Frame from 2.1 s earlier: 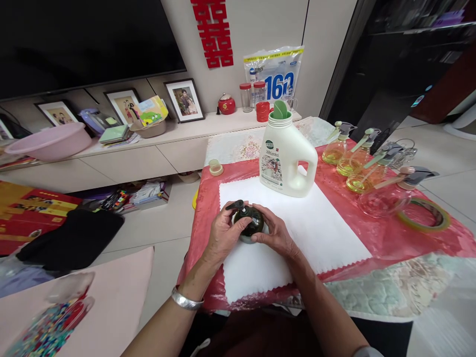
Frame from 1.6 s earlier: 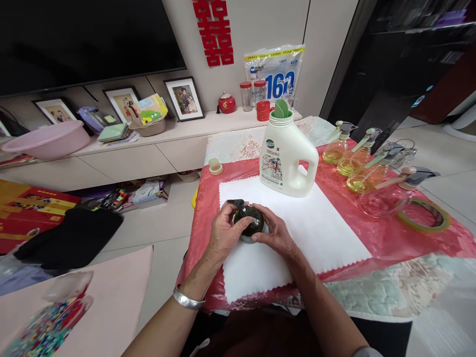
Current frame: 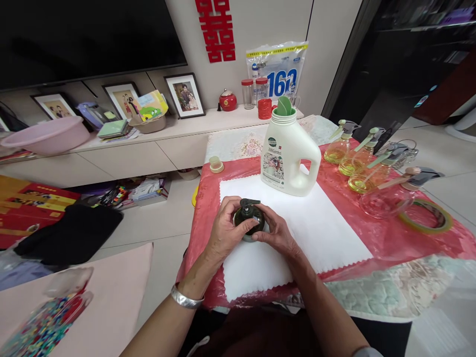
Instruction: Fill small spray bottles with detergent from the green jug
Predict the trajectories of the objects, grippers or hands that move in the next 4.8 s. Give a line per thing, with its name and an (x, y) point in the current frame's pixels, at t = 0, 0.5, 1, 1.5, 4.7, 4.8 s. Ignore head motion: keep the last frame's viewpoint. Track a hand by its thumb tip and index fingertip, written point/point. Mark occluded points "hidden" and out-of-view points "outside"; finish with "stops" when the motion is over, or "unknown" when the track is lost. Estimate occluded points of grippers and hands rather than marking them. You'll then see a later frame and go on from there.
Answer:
dark green round bottle: (250, 222) (250, 223) (250, 223) (249, 224) (241, 227) (240, 226)
left hand: (254, 217)/(249, 206) (254, 218)/(250, 205) (250, 216)/(244, 195) (258, 250)/(236, 203) unknown
right hand: (252, 238)/(254, 205) (251, 236)/(253, 204) (252, 237)/(254, 204) (257, 233)/(257, 204) (244, 218)/(241, 208) (244, 219)/(240, 207)

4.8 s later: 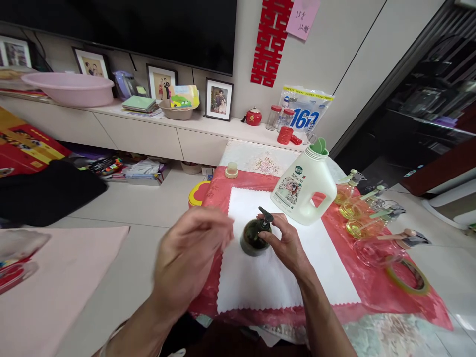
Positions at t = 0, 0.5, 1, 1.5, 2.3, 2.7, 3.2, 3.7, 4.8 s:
dark green round bottle: (254, 237) (254, 236) (249, 238) (325, 243) (369, 264) stops
dark pump head with white tube: (266, 216) (263, 218) (263, 218) (349, 229) (400, 255) (405, 255) stops
left hand: (198, 253)/(202, 232) (256, 250)/(253, 218) (254, 248)/(247, 220) (255, 249)/(250, 224) (252, 248)/(253, 226) (252, 248)/(253, 227) (250, 246)/(254, 229) (249, 257)/(261, 232) unknown
right hand: (260, 232)/(258, 219) (255, 234)/(258, 221) (253, 229)/(261, 226) (333, 236)/(335, 230) (386, 256)/(388, 254) (405, 268)/(412, 260) (295, 259)/(292, 247) (294, 264)/(291, 248) (308, 267)/(336, 246)

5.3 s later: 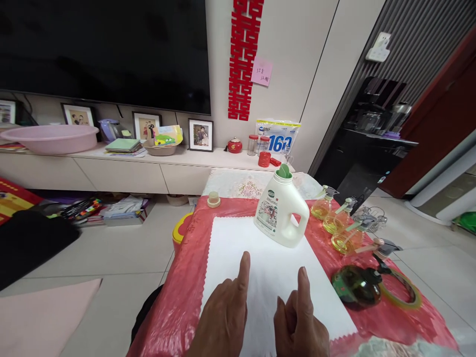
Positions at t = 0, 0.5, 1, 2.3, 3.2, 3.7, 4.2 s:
pale green detergent jug: (280, 210) (280, 210) (280, 210) (276, 225) (267, 239) stops
left hand: (241, 297)/(246, 264) (247, 295)/(252, 257) (255, 275)/(259, 239) (225, 258)/(230, 246) (226, 257)/(228, 253) (221, 260)/(226, 252) (216, 276)/(226, 264)
right hand: (285, 300)/(305, 273) (286, 292)/(305, 261) (286, 272)/(303, 240) (294, 233)/(298, 229) (367, 305)/(392, 300) (339, 284)/(385, 283) (339, 280)/(387, 282)

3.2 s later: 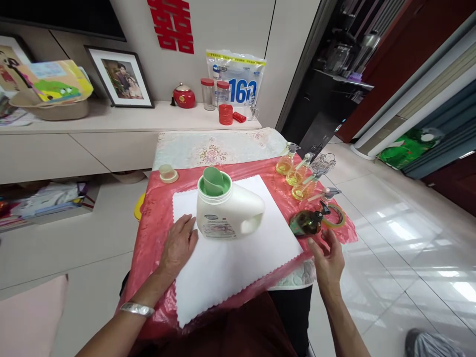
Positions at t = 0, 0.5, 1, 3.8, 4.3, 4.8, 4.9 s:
dark green round bottle: (306, 223) (307, 224) (309, 225) hidden hidden (299, 221) (298, 212)
dark pump head with white tube: (324, 209) (324, 209) (325, 208) hidden (122, 218) (179, 216) (181, 217)
left hand: (193, 230)/(196, 225) (188, 234)/(193, 224) (185, 250)/(194, 236) unknown
right hand: (310, 238)/(327, 229) (293, 227)/(325, 218) (293, 224)/(326, 217) unknown

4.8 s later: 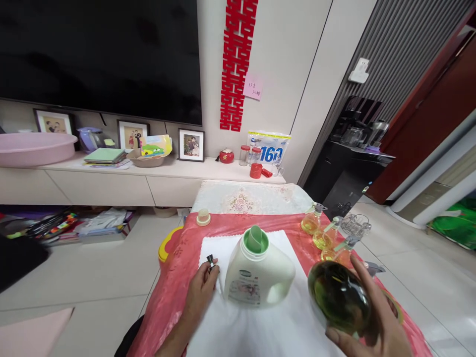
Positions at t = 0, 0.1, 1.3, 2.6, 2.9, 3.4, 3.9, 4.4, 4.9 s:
dark green round bottle: (339, 297) (337, 285) (294, 240) (289, 236) stops
right hand: (333, 311)/(357, 262) (329, 295)/(351, 250) (298, 254)/(294, 212) (296, 246)/(282, 212) (298, 245)/(282, 213) (301, 245)/(282, 214) stops

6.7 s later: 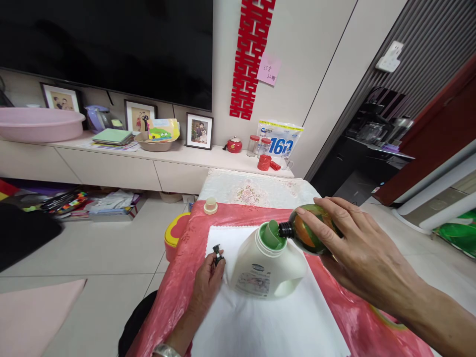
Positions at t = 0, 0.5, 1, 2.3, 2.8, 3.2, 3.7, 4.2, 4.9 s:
dark green round bottle: (309, 229) (308, 228) (308, 226) (304, 216) (304, 217) (309, 220) (362, 302) outside outside
dark pump head with white tube: (218, 254) (218, 254) (218, 254) (218, 253) (218, 254) (217, 256) (214, 254) (200, 284) (233, 325)
left hand: (224, 260)/(222, 254) (224, 260)/(222, 254) (224, 259)/(222, 254) (224, 259)/(223, 253) (224, 259)/(222, 252) (220, 254)/(220, 250) (218, 250)/(218, 251) (201, 284)/(200, 275) (237, 338)/(234, 308)
right hand: (333, 236)/(302, 214) (330, 231)/(299, 213) (328, 227)/(297, 215) (319, 221)/(289, 217) (319, 223)/(285, 222) (322, 225)/(294, 218) (354, 329)/(369, 265) outside/(278, 321) outside/(268, 324)

